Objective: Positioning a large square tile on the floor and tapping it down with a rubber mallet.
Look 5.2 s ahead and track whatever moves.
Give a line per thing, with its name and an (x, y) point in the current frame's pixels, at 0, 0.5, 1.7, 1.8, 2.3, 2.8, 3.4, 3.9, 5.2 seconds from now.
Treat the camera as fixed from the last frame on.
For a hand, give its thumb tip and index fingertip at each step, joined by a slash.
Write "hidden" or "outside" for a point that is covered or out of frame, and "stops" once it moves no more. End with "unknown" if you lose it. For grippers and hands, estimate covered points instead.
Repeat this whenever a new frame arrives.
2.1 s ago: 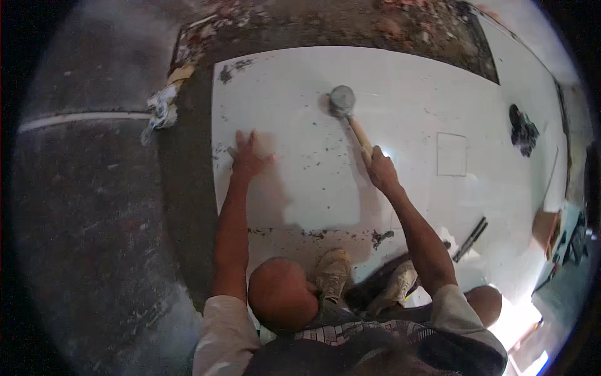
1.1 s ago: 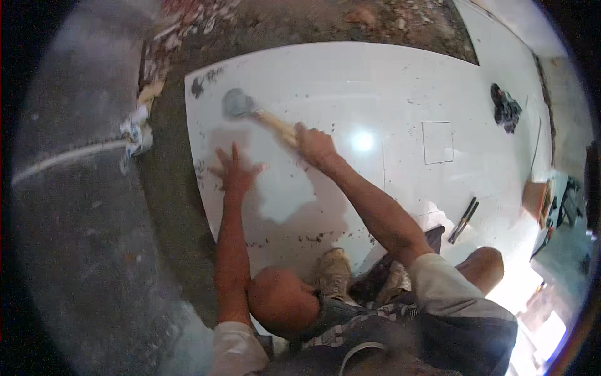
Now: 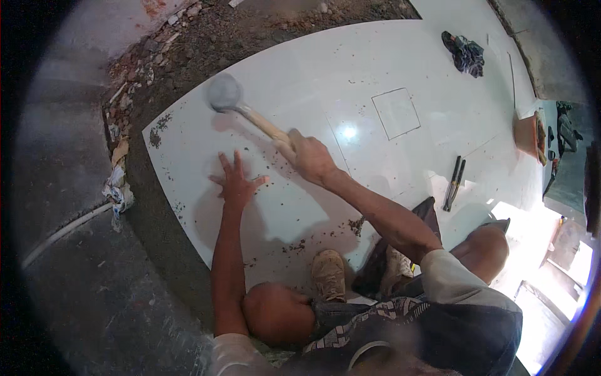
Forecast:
rubber mallet with wooden handle: (248, 113) (263, 101) (309, 123) (282, 143) (238, 228) (225, 154) (199, 137) (179, 153) (236, 119)
left hand: (266, 180)/(237, 150) (260, 185)/(233, 155) (234, 254)/(204, 258) (238, 252)/(204, 255) (245, 255)/(213, 257) (244, 241)/(215, 232) (252, 201)/(212, 190) unknown
right hand: (278, 145)/(294, 142) (296, 140)/(311, 138) (327, 163)/(338, 160) (296, 180)/(308, 176) (277, 235)/(284, 221) (264, 186)/(277, 177) (236, 172)/(249, 165) (220, 170)/(234, 159) (262, 141)/(277, 134)

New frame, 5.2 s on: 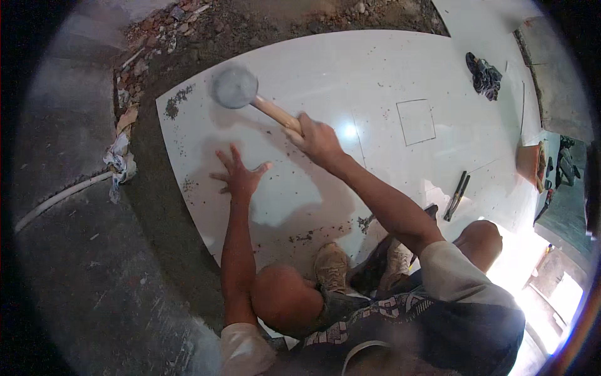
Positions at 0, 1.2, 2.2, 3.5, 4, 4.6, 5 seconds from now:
rubber mallet with wooden handle: (262, 104) (262, 122) (321, 178) (294, 131) (301, 132) (193, 120) (210, 119)
left hand: (275, 164)/(235, 143) (294, 263)/(259, 253) (285, 274)/(262, 263) (280, 197)/(266, 164) (275, 194)/(256, 164) (257, 184)/(223, 167) (254, 187)/(222, 168)
right hand: (287, 130)/(301, 126) (301, 152)/(310, 132) (342, 196)/(353, 182) (318, 164)/(328, 156) (326, 152)/(337, 148) (236, 156)/(249, 144) (248, 152)/(263, 144)

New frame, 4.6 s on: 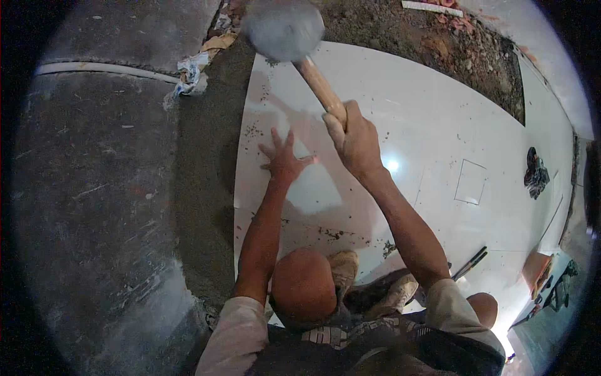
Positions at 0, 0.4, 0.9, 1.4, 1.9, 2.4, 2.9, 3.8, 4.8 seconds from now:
rubber mallet with wooden handle: (306, 68) (313, 78) (361, 141) (401, 113) (369, 140) (353, 85) (300, 81) (401, 99) hidden
left hand: (316, 161)/(291, 130) (311, 163)/(289, 131) (313, 158)/(292, 126) (350, 161)/(337, 121) (343, 164)/(332, 125) (332, 178)/(313, 142) (322, 181)/(298, 151) (345, 164)/(344, 123) (340, 226)/(342, 191)
right hand: (330, 119)/(344, 117) (334, 125)/(348, 126) (373, 167)/(382, 170) (404, 143)/(413, 148) (378, 172)/(387, 172) (367, 140)/(377, 143) (339, 134)/(351, 132) (409, 135)/(418, 140) (431, 121)/(436, 124)

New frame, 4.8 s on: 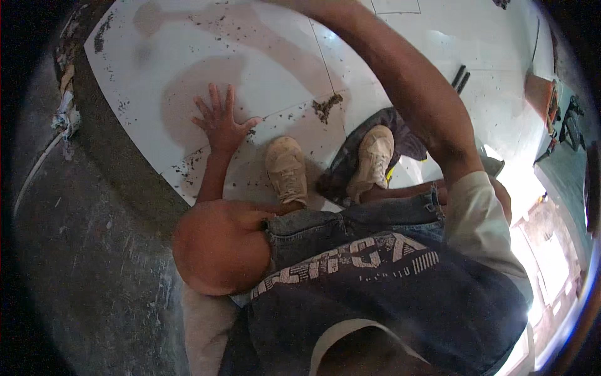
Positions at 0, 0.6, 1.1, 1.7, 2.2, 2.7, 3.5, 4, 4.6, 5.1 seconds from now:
rubber mallet with wooden handle: hidden (212, 9) (211, 52) (140, 98) (96, 90) (160, 78) (202, 32) (221, 15) outside outside
left hand: (260, 120)/(232, 86) (231, 132)/(199, 126) (199, 147)/(167, 152) (208, 142)/(174, 147) (191, 149)/(162, 157) (193, 136)/(164, 144) (236, 123)/(207, 106) (230, 114)/(198, 100) (222, 51)/(198, 24) unknown
right hand: outside (207, 29)/(242, 16) (253, 74)/(270, 59) (188, 103)/(197, 86) (143, 97)/(162, 73) (202, 94)/(216, 76) (227, 48)/(246, 37) (249, 37)/(269, 38) outside (253, 2)/(271, 0)

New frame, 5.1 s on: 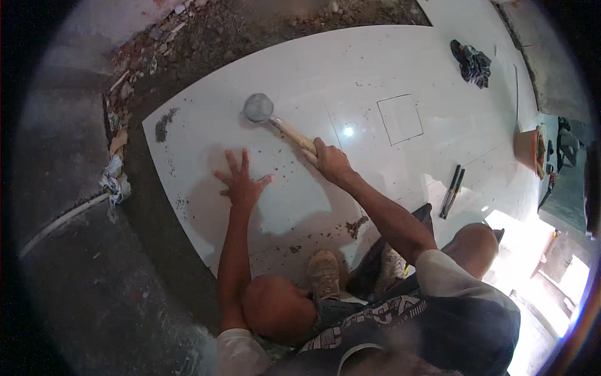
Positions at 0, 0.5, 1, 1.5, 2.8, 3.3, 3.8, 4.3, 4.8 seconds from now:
rubber mallet with wooden handle: (282, 127) (285, 138) (184, 165) (275, 104) (206, 148) (161, 142) (172, 118) (217, 133) (208, 129)
right hand: (299, 149)/(312, 145) (310, 175)/(322, 171) (254, 192)/(267, 177) (297, 143)/(312, 141) (233, 163)/(245, 153) (207, 165)/(222, 153) (209, 146)/(223, 135) (233, 152)/(249, 144) (239, 153)/(257, 146)

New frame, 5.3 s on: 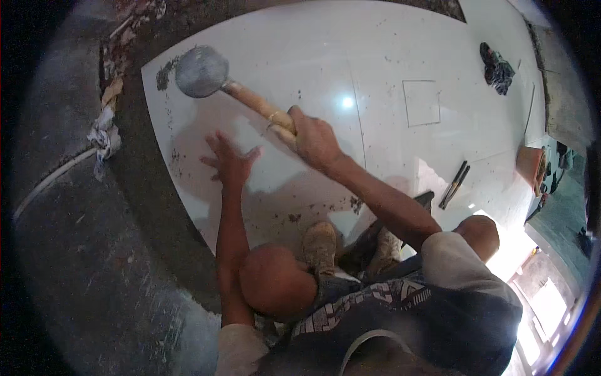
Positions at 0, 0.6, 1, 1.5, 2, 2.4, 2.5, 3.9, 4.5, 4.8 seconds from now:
rubber mallet with wooden handle: (236, 90) (281, 114) (248, 102) (275, 130) (245, 138) (238, 121) (242, 105) (244, 75) (239, 71) (223, 64)
left hand: (263, 153)/(219, 134) (258, 162)/(224, 141) (261, 279)/(244, 273) (237, 223)/(203, 225) (236, 211)/(201, 214) (243, 222)/(210, 220) (242, 222)/(208, 222) (255, 134)/(212, 117) (249, 116)/(217, 100) (252, 114)/(213, 98)
right hand: (282, 129)/(297, 124) (307, 138)/(314, 123) (310, 134)/(321, 123) (287, 170)/(302, 158) (272, 170)/(286, 155) (282, 153)/(298, 146) (268, 150)/(285, 145) (270, 100)/(288, 97) (271, 108)/(287, 104) (250, 89)/(267, 82)

